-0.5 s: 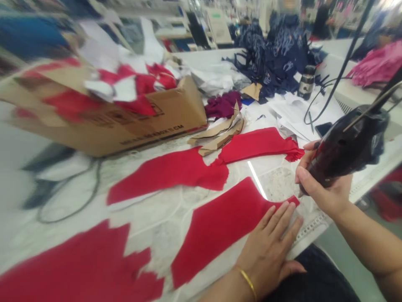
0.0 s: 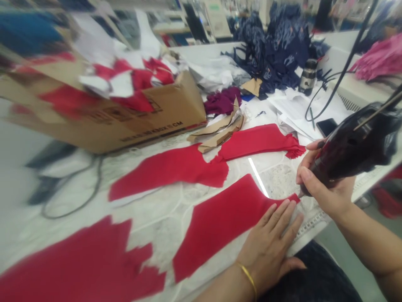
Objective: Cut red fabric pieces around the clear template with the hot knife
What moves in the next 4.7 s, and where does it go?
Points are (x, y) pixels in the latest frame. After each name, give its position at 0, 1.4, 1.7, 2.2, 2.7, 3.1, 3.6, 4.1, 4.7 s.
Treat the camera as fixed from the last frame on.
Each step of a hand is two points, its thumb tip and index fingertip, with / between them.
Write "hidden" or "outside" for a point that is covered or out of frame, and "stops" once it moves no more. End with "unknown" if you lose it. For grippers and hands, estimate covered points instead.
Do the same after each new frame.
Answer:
black hot knife: (352, 147) (268, 119) (255, 139) (231, 175) (103, 248) (101, 253) hidden outside (166, 155)
left hand: (308, 271)/(302, 215) (272, 246)/(260, 202) (273, 246)/(261, 202) (268, 280)/(246, 223) (272, 273)/(255, 226) (270, 270)/(253, 222) unknown
right hand: (297, 167)/(308, 153) (228, 141)/(227, 126) unknown

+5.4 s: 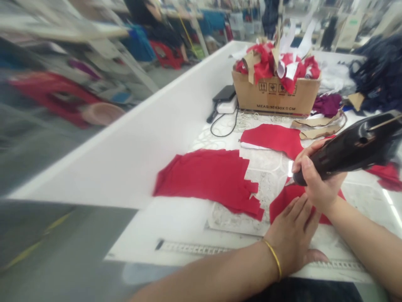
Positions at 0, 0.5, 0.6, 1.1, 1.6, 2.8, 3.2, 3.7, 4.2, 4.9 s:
black hot knife: (349, 149) (347, 159) (354, 160) (367, 142) (384, 144) (369, 209) (370, 213) (385, 211) (401, 213) outside
left hand: (332, 267)/(319, 208) (336, 267)/(319, 213) (336, 267)/(319, 212) (327, 245)/(311, 200) (326, 247)/(310, 199) (289, 194)/(301, 180) (290, 198)/(305, 184) (292, 206)/(316, 195) (292, 212)/(323, 204) (294, 211)/(326, 204)
right hand: (298, 158)/(308, 150) (290, 175)/(305, 161) (296, 170)/(312, 154) (326, 146)/(338, 138) (344, 144)/(353, 140) (324, 211)/(332, 192) (324, 214)/(337, 196) (352, 207)/(368, 197) (384, 206)/(398, 194) outside

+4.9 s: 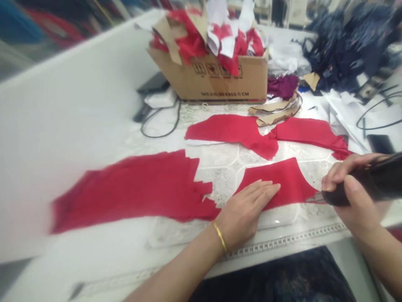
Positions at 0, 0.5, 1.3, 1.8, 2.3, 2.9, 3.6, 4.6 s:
black hot knife: (374, 180) (389, 183) (392, 191) hidden hidden hidden (369, 147) (369, 147)
red fabric piece: (284, 180) (284, 180) (284, 180) (281, 190) (207, 166) (167, 190) (136, 188) (136, 188)
red fabric piece: (306, 133) (306, 133) (306, 133) (306, 133) (306, 133) (306, 133) (306, 133) (320, 138)
left hand: (253, 203)/(281, 189) (281, 216)/(311, 198) (259, 185)/(259, 171) (244, 188)/(238, 196) (128, 149)/(136, 144) (136, 195)/(132, 181) (263, 159)/(268, 155) (284, 149)/(278, 159)
right hand: (340, 173)/(355, 164) (369, 175)/(383, 161) (385, 175)/outside unknown

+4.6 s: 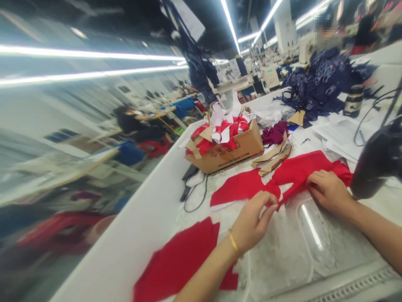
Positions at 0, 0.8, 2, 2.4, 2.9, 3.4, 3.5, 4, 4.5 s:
red fabric piece: (300, 183) (281, 229) (290, 246) (275, 240) stops
sheer red mesh piece: (240, 187) (240, 187) (240, 187) (240, 187) (260, 212) outside outside (289, 247) (275, 240)
left hand: (273, 203)/(273, 210) (258, 263)/(269, 247) (271, 206)/(272, 211) (270, 209)/(273, 212) (242, 215)/(245, 214) outside (250, 281)/(251, 272) (259, 237)/(259, 242) (311, 257)/(307, 229)
right hand: (310, 187)/(307, 189) (312, 193)/(306, 183) (309, 189)/(307, 190) (291, 202)/(282, 196) (282, 230)/(278, 234) (340, 241)/(333, 242) (325, 221)/(320, 224) (317, 191)/(320, 195) (324, 180)/(350, 162)

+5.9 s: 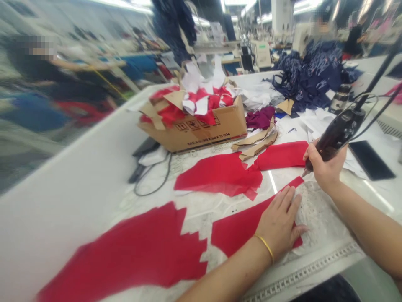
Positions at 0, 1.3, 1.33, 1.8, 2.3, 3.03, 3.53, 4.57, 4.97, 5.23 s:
black hot knife: (337, 134) (338, 177) (339, 178) (343, 176) (349, 183) (346, 188) (322, 203) (255, 244) (262, 255) (271, 245)
left hand: (305, 225)/(300, 196) (300, 281)/(290, 232) (300, 281)/(290, 232) (298, 283)/(290, 234) (294, 262)/(294, 237) (302, 270)/(298, 237) (269, 262)/(280, 235) (224, 267)/(244, 243) (218, 268)/(238, 244) (216, 267)/(237, 245)
right hand: (307, 144)/(318, 136) (292, 210)/(298, 195) (295, 213)/(300, 199) (298, 206)/(305, 195) (311, 210)/(307, 190) (300, 216)/(304, 228) unknown

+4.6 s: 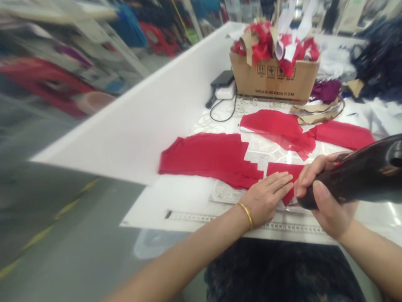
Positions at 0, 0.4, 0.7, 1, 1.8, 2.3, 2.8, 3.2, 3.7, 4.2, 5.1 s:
black hot knife: (358, 174) (362, 183) (365, 181) (380, 183) outside (370, 148) (322, 115) (315, 124) (322, 112) (318, 113) (328, 161)
left hand: (274, 195)/(293, 186) (272, 192)/(292, 183) (271, 191)/(290, 184) (269, 192)/(290, 184) (266, 190)/(290, 183) (262, 199)/(282, 194) (267, 203)/(283, 194) (269, 204)/(284, 194) (262, 200)/(279, 190) (266, 205)/(282, 196) (267, 212)/(280, 207)
right hand: (309, 183)/(319, 157) (323, 186)/(326, 174) (334, 183)/(329, 185) (355, 185)/(365, 168) (386, 184)/outside (330, 153)/(334, 147) (280, 129)/(284, 145) (271, 139)/(274, 149) (282, 124)/(281, 136) (278, 127)/(278, 138) (297, 165)/(300, 161)

